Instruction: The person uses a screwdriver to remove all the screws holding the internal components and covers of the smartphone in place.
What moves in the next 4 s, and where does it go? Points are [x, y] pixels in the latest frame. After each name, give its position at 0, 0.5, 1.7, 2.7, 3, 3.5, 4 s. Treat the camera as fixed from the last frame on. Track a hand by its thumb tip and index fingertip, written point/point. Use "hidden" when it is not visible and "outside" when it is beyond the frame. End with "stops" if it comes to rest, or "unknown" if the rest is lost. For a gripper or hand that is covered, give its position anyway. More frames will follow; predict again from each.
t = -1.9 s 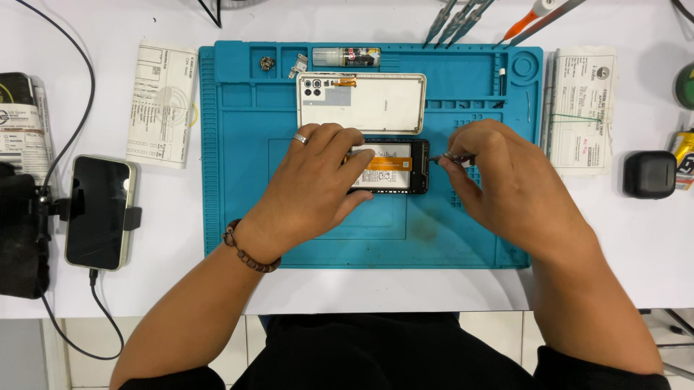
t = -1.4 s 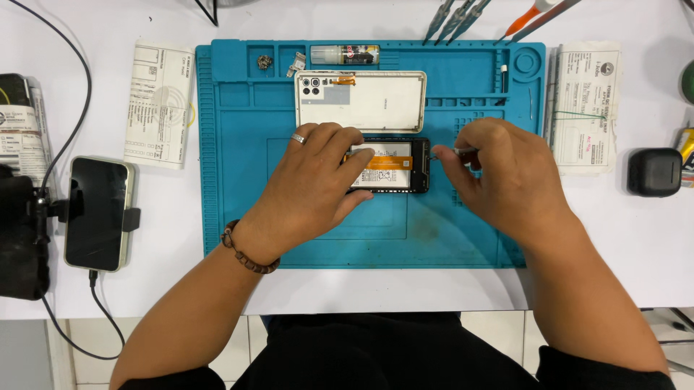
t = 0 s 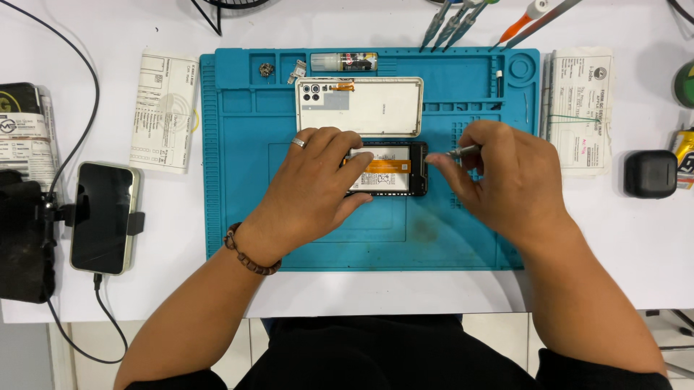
left hand: [369, 199]/[367, 160] [368, 198]/[366, 160] [368, 198]/[366, 160] [366, 197]/[366, 159] [367, 198]/[366, 160] [373, 194]/[369, 159] [380, 190]/[378, 160]
right hand: [431, 161]/[470, 140] [450, 166]/[457, 155] [445, 154]/[469, 140] [447, 158]/[467, 139] [453, 163]/[465, 147] [458, 159]/[476, 137] [454, 159]/[473, 136]

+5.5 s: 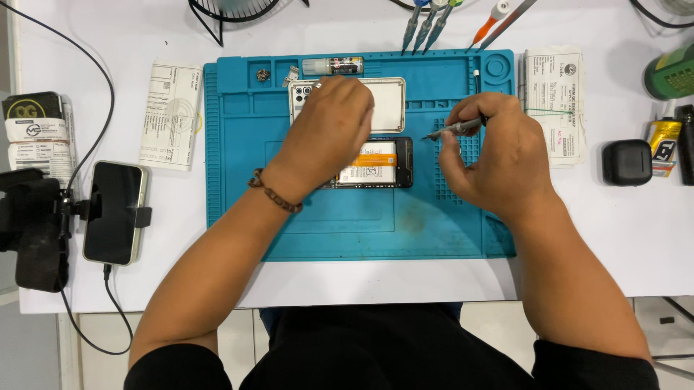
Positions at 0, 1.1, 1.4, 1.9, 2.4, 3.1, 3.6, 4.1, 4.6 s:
gray precision screwdriver: [458, 128] [438, 144] [434, 144] [430, 151] [416, 158] [422, 160] [423, 158] [412, 162] [418, 160]
left hand: [370, 108]/[364, 117] [368, 190]/[368, 155] [367, 190]/[368, 154] [366, 190]/[365, 158] [365, 189]/[370, 159] [365, 190]/[368, 160] stops
right hand: [445, 133]/[467, 114] [426, 151]/[442, 132] [422, 152]/[440, 130] [412, 154]/[434, 139] [403, 164]/[421, 157] [411, 158]/[425, 155] [400, 170]/[435, 149] [415, 167]/[418, 159] [408, 160]/[429, 154]

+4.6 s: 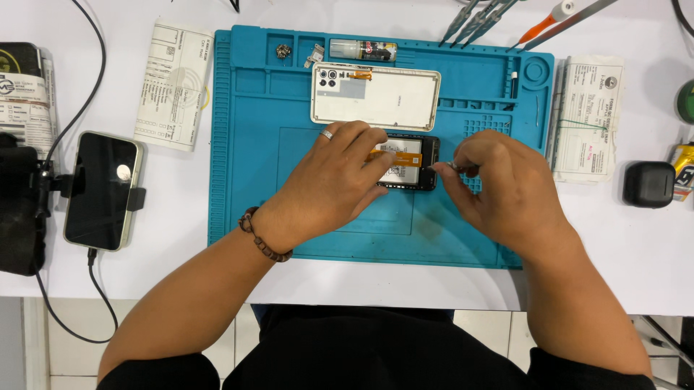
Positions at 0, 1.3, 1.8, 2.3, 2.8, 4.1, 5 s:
gray precision screwdriver: [452, 166] [448, 169] [452, 168] [458, 165] [447, 168] [479, 156] [479, 152]
left hand: [384, 190]/[389, 157] [384, 186]/[383, 147] [380, 184]/[377, 147] [381, 187]/[381, 146] [392, 207]/[406, 171] [384, 122]/[375, 130] [395, 141]/[395, 136]
right hand: [440, 164]/[467, 161] [444, 177]/[456, 165] [436, 167]/[459, 165] [428, 169]/[468, 156] [429, 178]/[459, 161] [459, 154]/[492, 157] [470, 143]/[487, 137]

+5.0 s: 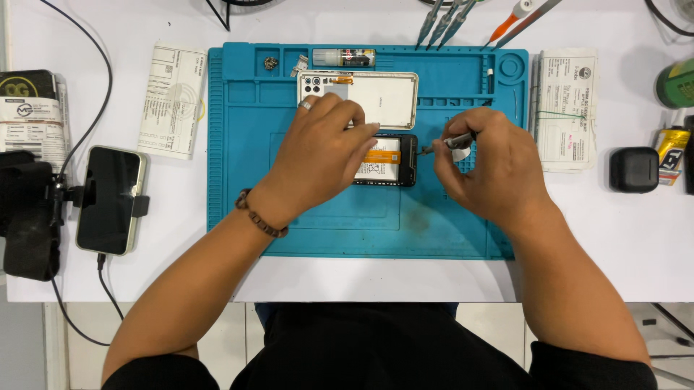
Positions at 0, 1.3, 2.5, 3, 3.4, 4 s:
gray precision screwdriver: [452, 143] [428, 162] [439, 158] [442, 156] [431, 156] [431, 158]
left hand: [373, 137]/[374, 133] [371, 184]/[372, 151] stops
right hand: [445, 136]/[457, 128] [433, 165]/[438, 161] [425, 155]/[442, 153] [419, 155]/[451, 151] [420, 167]/[443, 148] [433, 165]/[441, 153]

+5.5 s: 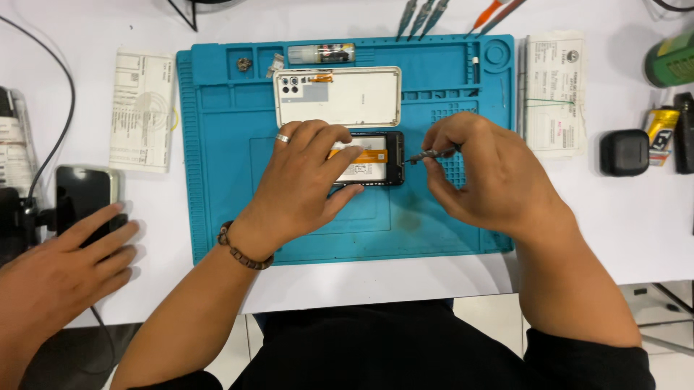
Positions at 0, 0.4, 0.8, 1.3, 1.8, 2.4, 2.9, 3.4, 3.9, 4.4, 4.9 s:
gray precision screwdriver: [432, 154] [448, 146] [453, 137] [460, 125] [463, 124] [468, 122] [446, 146] [432, 153] [429, 178] [438, 173] [408, 167]
opened black smartphone with exposed battery: [346, 160] [387, 160] [384, 165] [393, 154] [401, 155] [370, 156] [364, 160] [358, 159] [355, 159] [351, 163] [329, 162]
left hand: [360, 190]/[359, 153] [402, 180]/[402, 161] [397, 162]/[400, 162] [411, 146]/[403, 158] [343, 100]/[351, 95] [370, 188]/[372, 136] [380, 189]/[383, 135] [318, 189]/[308, 157] [259, 216]/[247, 200] [340, 180]/[335, 151] [321, 188]/[307, 150]
right hand: [431, 158]/[446, 148] [451, 150]/[452, 139] [459, 142]/[460, 143] [456, 128]/[468, 118] [456, 128]/[460, 120] [454, 126]/[473, 111] [435, 154]/[450, 134] [423, 164]/[434, 142] [408, 178]/[437, 169] [417, 177]/[448, 163] [388, 173]/[412, 162]

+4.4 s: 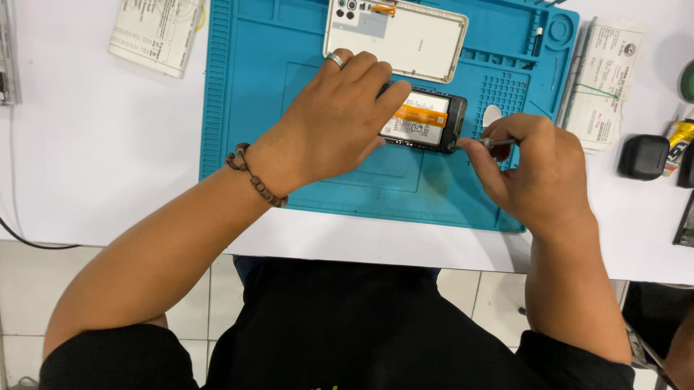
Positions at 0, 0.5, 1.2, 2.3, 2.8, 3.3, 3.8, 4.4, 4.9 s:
gray precision screwdriver: [489, 143] [461, 130] [457, 133] [462, 133] stops
opened black smartphone with exposed battery: [399, 115] [379, 108] stops
left hand: [379, 133]/[390, 96] [360, 137]/[363, 88] [390, 144]/[398, 111] [403, 142]/[412, 107] [403, 142]/[411, 111] [400, 141]/[416, 107] [401, 141]/[412, 110] [401, 139]/[419, 106] [400, 142]/[416, 111]
right hand: [464, 144]/[504, 134] [436, 134]/[470, 124] [435, 147]/[469, 124] [443, 137]/[475, 132] [436, 148]/[482, 130] [447, 147]/[477, 131] [458, 141]/[477, 132] [462, 144]/[479, 132] [453, 138]/[477, 131]

